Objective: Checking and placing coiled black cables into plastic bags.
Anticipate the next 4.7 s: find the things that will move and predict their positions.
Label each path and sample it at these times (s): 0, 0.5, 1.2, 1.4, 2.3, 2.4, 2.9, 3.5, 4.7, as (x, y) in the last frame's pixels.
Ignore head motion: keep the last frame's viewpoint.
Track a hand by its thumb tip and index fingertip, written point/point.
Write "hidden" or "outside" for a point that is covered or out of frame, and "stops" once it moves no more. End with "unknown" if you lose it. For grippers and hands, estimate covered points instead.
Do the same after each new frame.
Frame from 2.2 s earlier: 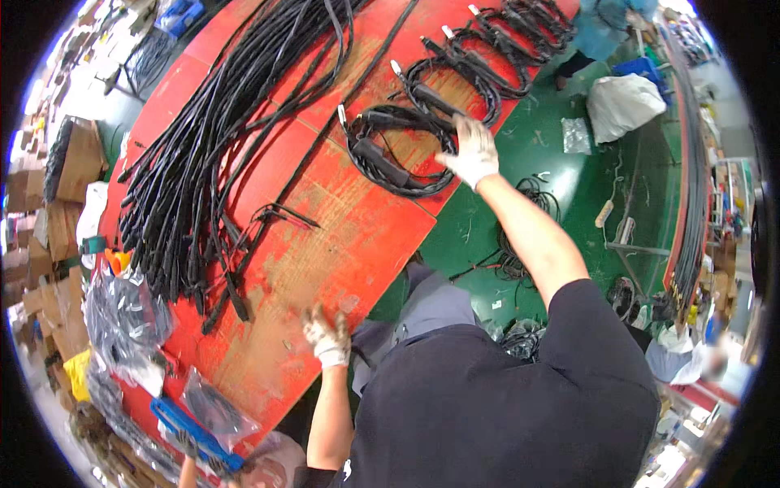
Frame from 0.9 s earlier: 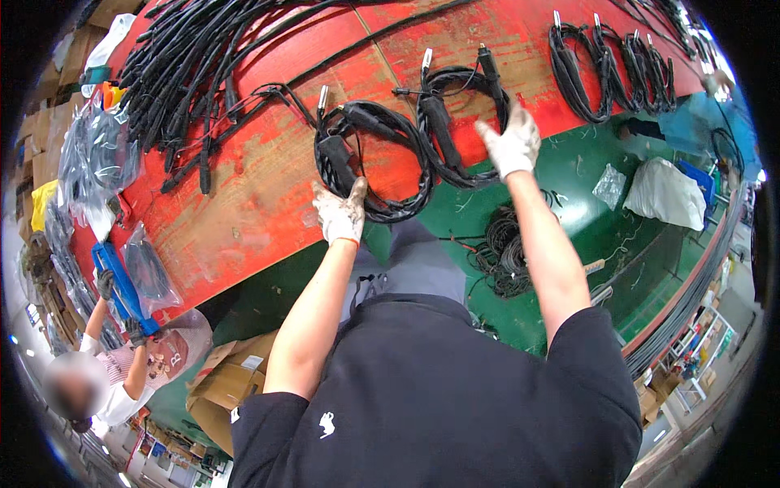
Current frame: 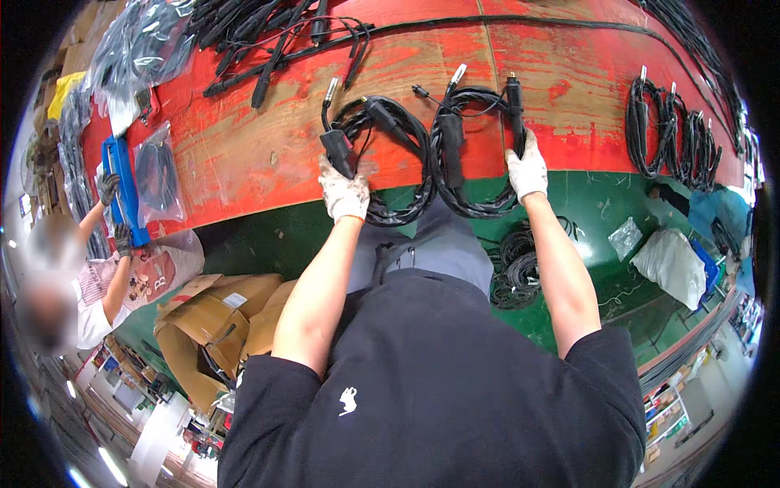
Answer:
coiled black welding torch cable: (380, 160) (345, 174) (229, 173) (225, 165) (209, 171) (209, 172) (199, 167) stops
coiled black welding torch cable: (478, 151) (443, 157) (300, 154) (299, 144) (261, 149) stops
red and black multimeter probes: (357, 56) (357, 56) (357, 56) (357, 56) (357, 56) (357, 56) (357, 56) (366, 43) (231, 129)
left hand: (360, 175)/(320, 154) (331, 191)/(294, 172) (226, 187)/(203, 173) (216, 174)/(196, 161) (214, 183)/(201, 170) (215, 182)/(197, 173) (201, 191)/(186, 172) (200, 173)/(205, 158) (203, 174)/(213, 164)
right hand: (512, 150)/(531, 128) (477, 154)/(495, 129) (329, 150)/(356, 125) (319, 133)/(346, 108) (225, 182)/(236, 172) (221, 188)/(234, 179) (212, 194)/(218, 188) (325, 49)/(355, 47) (202, 130)/(211, 129)

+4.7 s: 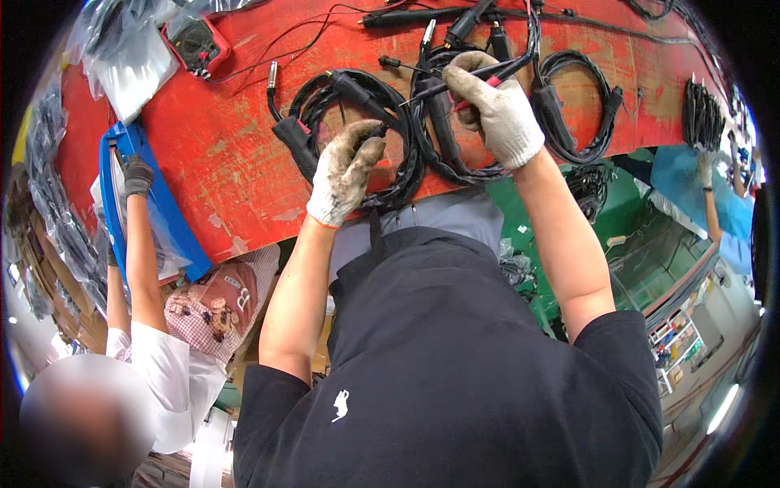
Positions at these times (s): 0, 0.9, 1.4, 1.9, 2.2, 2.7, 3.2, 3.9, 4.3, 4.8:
red and black multimeter probes: (475, 83) (465, 97) (461, 94) (478, 82) (474, 82) (472, 81) (469, 83) (480, 87) stops
left hand: (377, 146)/(382, 129) (399, 125)/(401, 107) (403, 112)/(404, 96) (395, 135)/(401, 118) (397, 141)/(402, 122) (400, 143)/(400, 119) (400, 142)/(402, 117) (354, 139)/(316, 123) (317, 129)/(272, 136) (322, 125)/(281, 132)
right hand: (451, 73)/(447, 75) (446, 84)/(429, 99) (444, 90)/(421, 84) (460, 70)/(445, 80) (450, 72)/(438, 81) (447, 71)/(436, 80) (442, 75)/(429, 84) (458, 78)/(447, 84) (461, 81)/(453, 85) (467, 73)/(460, 78)

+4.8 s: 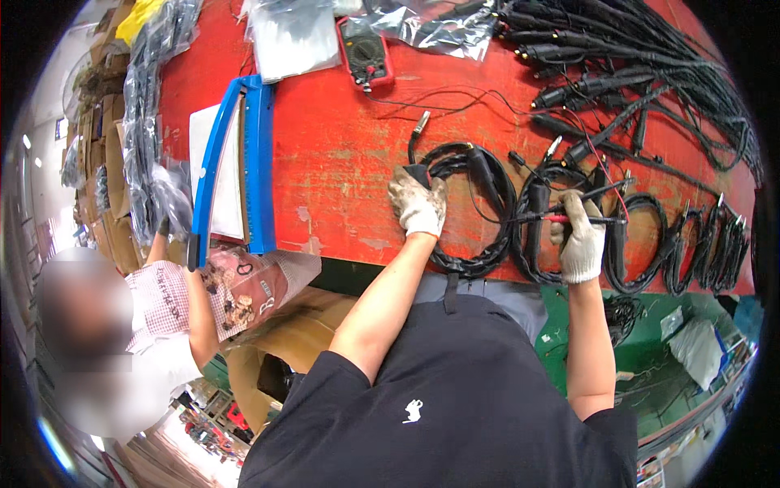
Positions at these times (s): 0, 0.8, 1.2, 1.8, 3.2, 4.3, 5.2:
red and black multimeter probes: (573, 210) (570, 195) (580, 195) (580, 193) (588, 209) (589, 214) (636, 215)
black cable in clear plastic bag: (439, 22) (439, 22) (439, 22) outside outside outside hidden
left hand: (436, 182)/(400, 170) (447, 184)/(406, 174) (371, 48)/(329, 50) (447, 43)/(431, 28) (441, 181)/(403, 171) (481, 235)/(456, 200) (473, 272)/(467, 252)
right hand: (574, 194)/(567, 196) (567, 182)/(560, 189) (573, 182)/(564, 187) (577, 180)/(568, 185) (579, 194)/(574, 196) (579, 198)/(572, 200) (640, 199)/(631, 202)

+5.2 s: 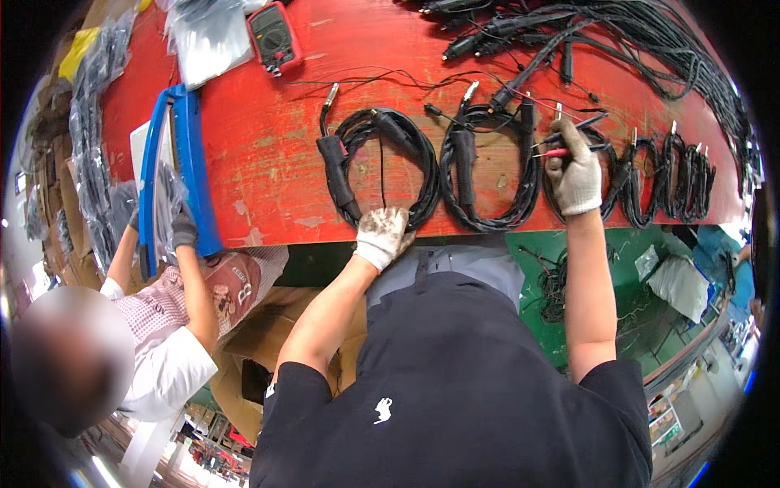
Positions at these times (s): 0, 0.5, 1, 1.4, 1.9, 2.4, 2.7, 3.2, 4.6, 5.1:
coiled black welding torch cable: (381, 172) (294, 177) (287, 177) stops
coiled black welding torch cable: (490, 168) (490, 168) (488, 169) (403, 176) (400, 176) (406, 165) (411, 163) (408, 163) (403, 171) (403, 176)
red and black multimeter probes: (569, 140) (591, 124) (582, 136) (550, 110) (513, 99) (496, 103) (491, 106) (492, 103) (507, 114) (503, 118)
left hand: (414, 234)/(404, 214) (330, 235)/(311, 206) (460, 179)/(427, 140) (381, 187)/(340, 151) (348, 115)/(338, 123) (424, 140)/(431, 129) (424, 139)/(430, 130) (422, 137)/(431, 132) (368, 146)/(335, 133) (381, 163)/(341, 146)
right hand: (570, 124)/(561, 128) (589, 109)/(575, 111) (574, 125)/(561, 128) (537, 98)/(524, 99) (492, 84)/(483, 90) (474, 95)/(466, 99) (465, 96)/(455, 107) (465, 96)/(457, 100) (482, 105)/(474, 110) (485, 108)/(479, 113)

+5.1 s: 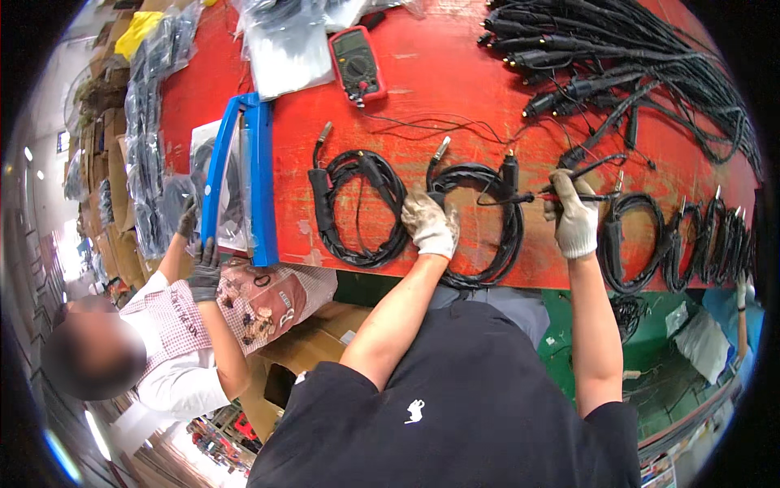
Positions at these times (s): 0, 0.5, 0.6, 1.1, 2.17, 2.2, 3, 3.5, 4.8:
coiled black welding torch cable: (633, 242) (633, 242) (633, 242) (633, 242) (633, 242) (633, 242) (633, 242) (591, 246) (587, 247)
red and black multimeter probes: (578, 187) (574, 188) (574, 189) (574, 189) (615, 172) (620, 172) (697, 193) (692, 188) (660, 181)
left hand: (452, 206)/(416, 184) (455, 205)/(416, 183) (455, 205)/(416, 183) (456, 206)/(416, 185) (487, 237)/(491, 207) (488, 243)/(488, 208) (599, 263)/(575, 223) (559, 237)/(525, 216) (610, 245)/(611, 232)
right hand: (563, 175)/(556, 177) (564, 175)/(556, 176) (564, 175)/(555, 177) (564, 176)/(555, 179) (605, 161)/(593, 166) (616, 161)/(603, 165) (692, 187)/(685, 193) (690, 178)/(682, 186) (653, 175)/(642, 182)

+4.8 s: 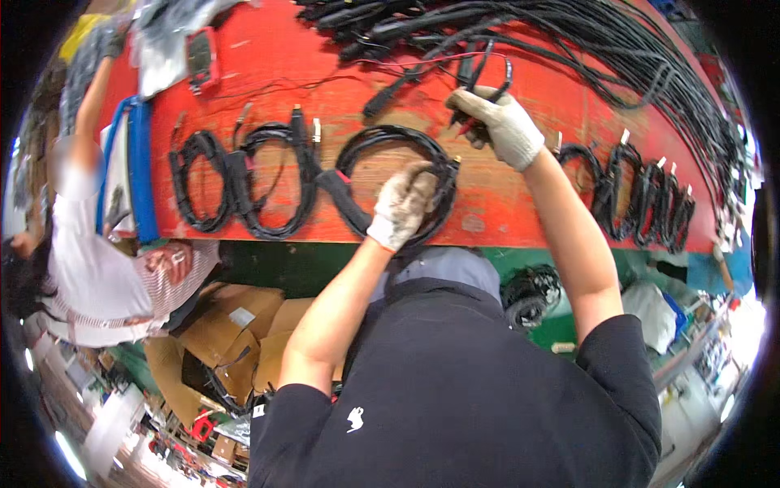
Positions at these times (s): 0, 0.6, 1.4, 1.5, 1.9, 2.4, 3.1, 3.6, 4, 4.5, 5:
coiled black welding torch cable: (392, 185) (396, 184) (394, 184) (394, 184) (394, 185) (401, 183) (401, 183) (399, 186) (395, 186) (399, 183) (374, 173)
red and black multimeter probes: (478, 100) (475, 117) (472, 121) (474, 122) (486, 115) (485, 119) (477, 119) (483, 133) (478, 112) (492, 116) (512, 98)
left hand: (431, 184)/(437, 172) (426, 179)/(435, 175) (430, 177)/(438, 176) (434, 177)/(443, 181) (356, 179)/(315, 184) (360, 174)/(320, 176) (360, 172)/(320, 175) (391, 181)/(360, 167) (416, 192)/(410, 188) (441, 229)/(423, 193) (400, 220)/(393, 187)
right hand: (460, 93)/(454, 106) (459, 113)/(452, 126) (451, 130)/(445, 134) (454, 128)/(449, 135) (463, 118)/(459, 128) (467, 118)/(464, 127) (459, 119)/(456, 127) (461, 120)/(458, 129) (455, 109)/(452, 121) (478, 111)/(471, 124) (495, 90)/(488, 101)

